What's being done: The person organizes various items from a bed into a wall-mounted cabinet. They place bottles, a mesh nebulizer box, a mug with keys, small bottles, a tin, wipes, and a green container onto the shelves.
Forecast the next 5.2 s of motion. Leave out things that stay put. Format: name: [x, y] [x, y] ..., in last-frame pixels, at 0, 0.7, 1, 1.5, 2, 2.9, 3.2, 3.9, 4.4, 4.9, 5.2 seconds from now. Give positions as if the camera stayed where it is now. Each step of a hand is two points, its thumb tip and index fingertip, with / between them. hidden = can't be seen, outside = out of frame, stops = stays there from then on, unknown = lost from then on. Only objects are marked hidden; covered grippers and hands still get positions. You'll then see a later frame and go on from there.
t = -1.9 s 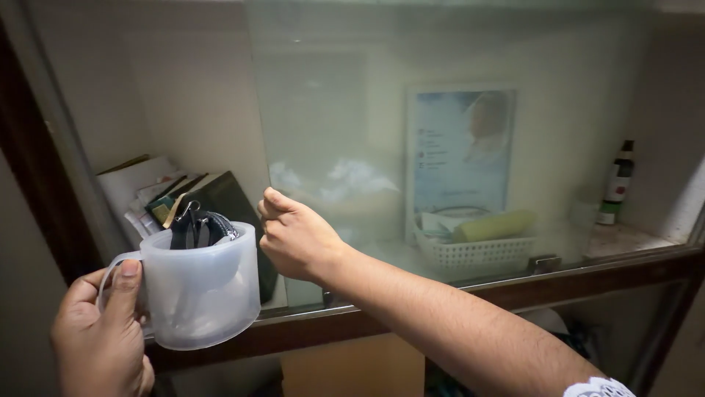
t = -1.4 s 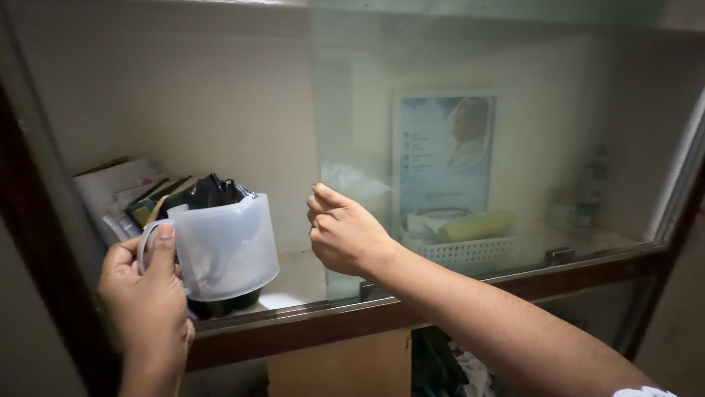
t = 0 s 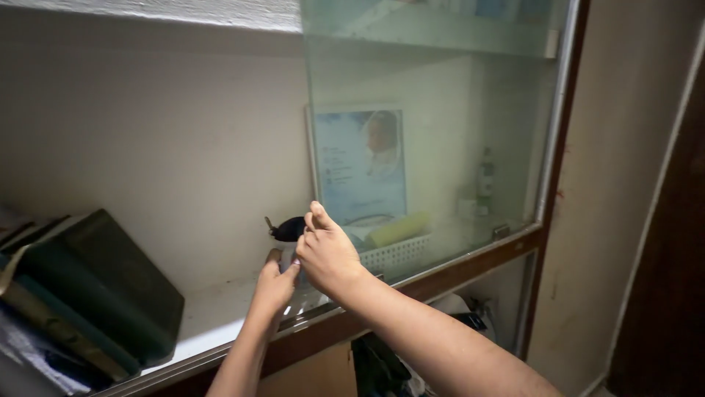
translucent plastic mug with keys: [290, 249] [376, 244] hidden hidden hidden hidden hidden hidden hidden hidden hidden
left hand: [298, 261]/[293, 257] [394, 246]/[377, 237] outside/[691, 236] unknown
right hand: [312, 255]/[319, 238] [436, 274]/[437, 237] outside unknown

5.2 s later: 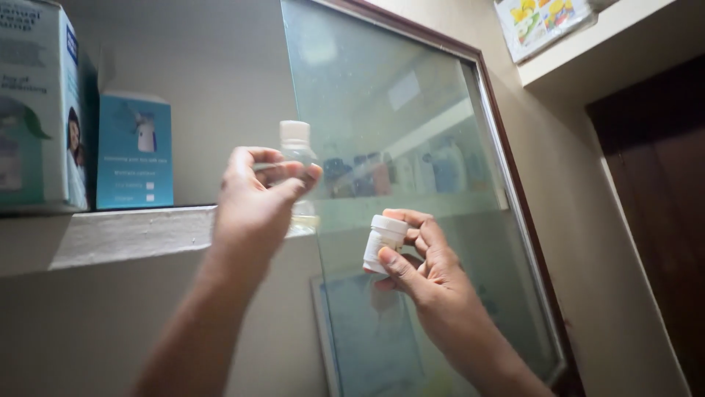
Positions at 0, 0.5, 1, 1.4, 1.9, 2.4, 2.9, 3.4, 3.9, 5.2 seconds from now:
sliding glass cabinet door: [413, 204] [413, 204] [413, 204] [413, 204] [413, 204] [413, 204] [413, 204] [507, 245] [507, 249] [401, 271]
small clear bottle with white cap: [297, 180] [276, 170] [298, 178] [310, 185] [340, 181] hidden hidden hidden hidden hidden
small white jar: [384, 245] [353, 232] [350, 239] [355, 246] [360, 248] [414, 250] [501, 267] [536, 275] [529, 285] [483, 330]
left hand: [312, 169]/[279, 156] [274, 169]/[250, 169] [271, 180]/[267, 184] [264, 201]/[284, 196] [256, 132]/[250, 126] [417, 241]/[414, 206] [445, 266]/[441, 229] [537, 288]/[541, 264] [546, 278]/[557, 262] [512, 311]/[493, 299]
right hand: [386, 251]/[384, 218] [364, 231]/[362, 205] [371, 241]/[367, 213] [377, 244]/[374, 217] [383, 246]/[381, 221] [417, 251]/[432, 230] [501, 271]/[504, 259] [544, 278]/[544, 263] [551, 286]/[538, 271] [499, 322]/[494, 319]

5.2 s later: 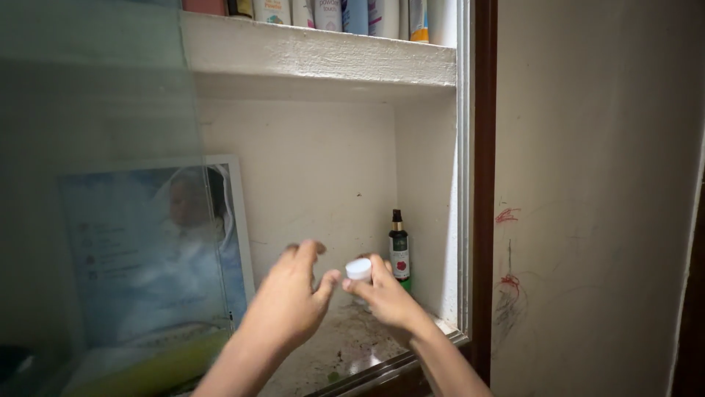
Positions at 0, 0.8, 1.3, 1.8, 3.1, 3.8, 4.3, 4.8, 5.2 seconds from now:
small white jar: [359, 276] [359, 275] [391, 40] [387, 16] [450, 26] hidden hidden hidden hidden
left hand: [334, 277]/[319, 250] [369, 270]/[352, 262] [415, 26]/[381, 6] outside [470, 25]/outside unknown
right hand: [345, 281]/[351, 271] [386, 294]/[393, 268] [448, 74]/[462, 45] [480, 72]/[478, 55] [487, 83]/[487, 35] unknown

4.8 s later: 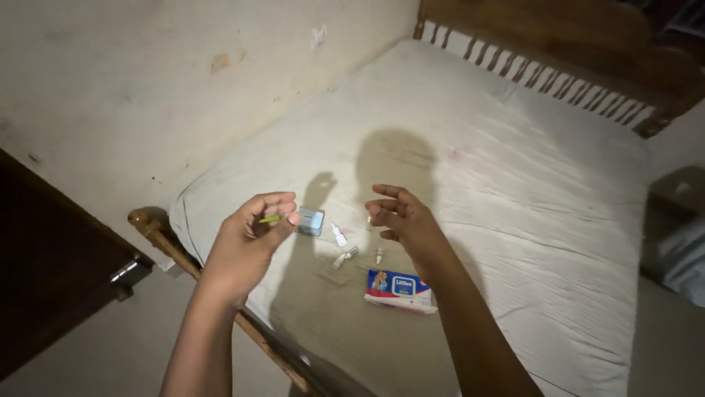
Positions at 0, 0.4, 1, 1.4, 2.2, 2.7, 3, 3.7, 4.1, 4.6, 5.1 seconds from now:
light blue cartoon tin: [311, 222] [311, 222] [306, 223] [298, 211] outside hidden hidden hidden hidden hidden hidden
left hand: [297, 217]/[295, 199] [305, 236]/[300, 231] [300, 234]/[293, 229] [287, 211]/[285, 213] outside unknown
right hand: [373, 210]/[376, 190] [319, 222]/[328, 213] [309, 243]/[314, 214] [301, 224]/[305, 203] outside unknown

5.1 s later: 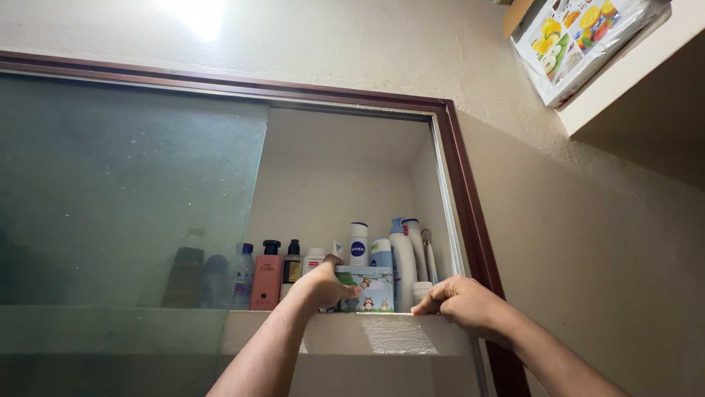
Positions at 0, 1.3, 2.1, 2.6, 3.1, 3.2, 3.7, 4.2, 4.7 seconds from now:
light blue cartoon tin: [365, 289] [383, 282] [384, 283] [386, 302] [386, 302] hidden hidden hidden hidden
left hand: [359, 296]/[339, 262] [383, 289]/[360, 255] [385, 289]/[360, 257] [311, 231]/[292, 222] unknown
right hand: [450, 315]/[415, 313] [437, 308]/[421, 302] [445, 314]/[422, 303] [461, 276]/[453, 255] unknown

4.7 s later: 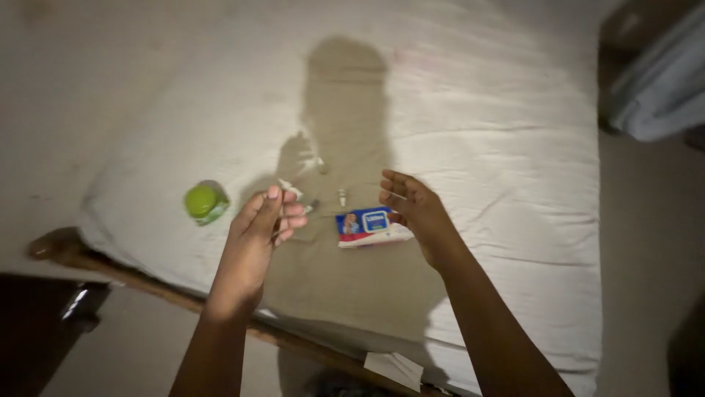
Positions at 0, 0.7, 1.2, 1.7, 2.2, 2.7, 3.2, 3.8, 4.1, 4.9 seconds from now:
pack of Little's baby wipes: [372, 226] [364, 217] [343, 219] [229, 278] hidden hidden hidden hidden hidden hidden
left hand: [273, 190]/[296, 200] [337, 216]/[325, 226] [324, 226]/[323, 230] [154, 322]/[152, 304] unknown
right hand: [387, 195]/[387, 176] [383, 202]/[402, 192] [358, 205]/[359, 199] [252, 227]/[240, 220] unknown

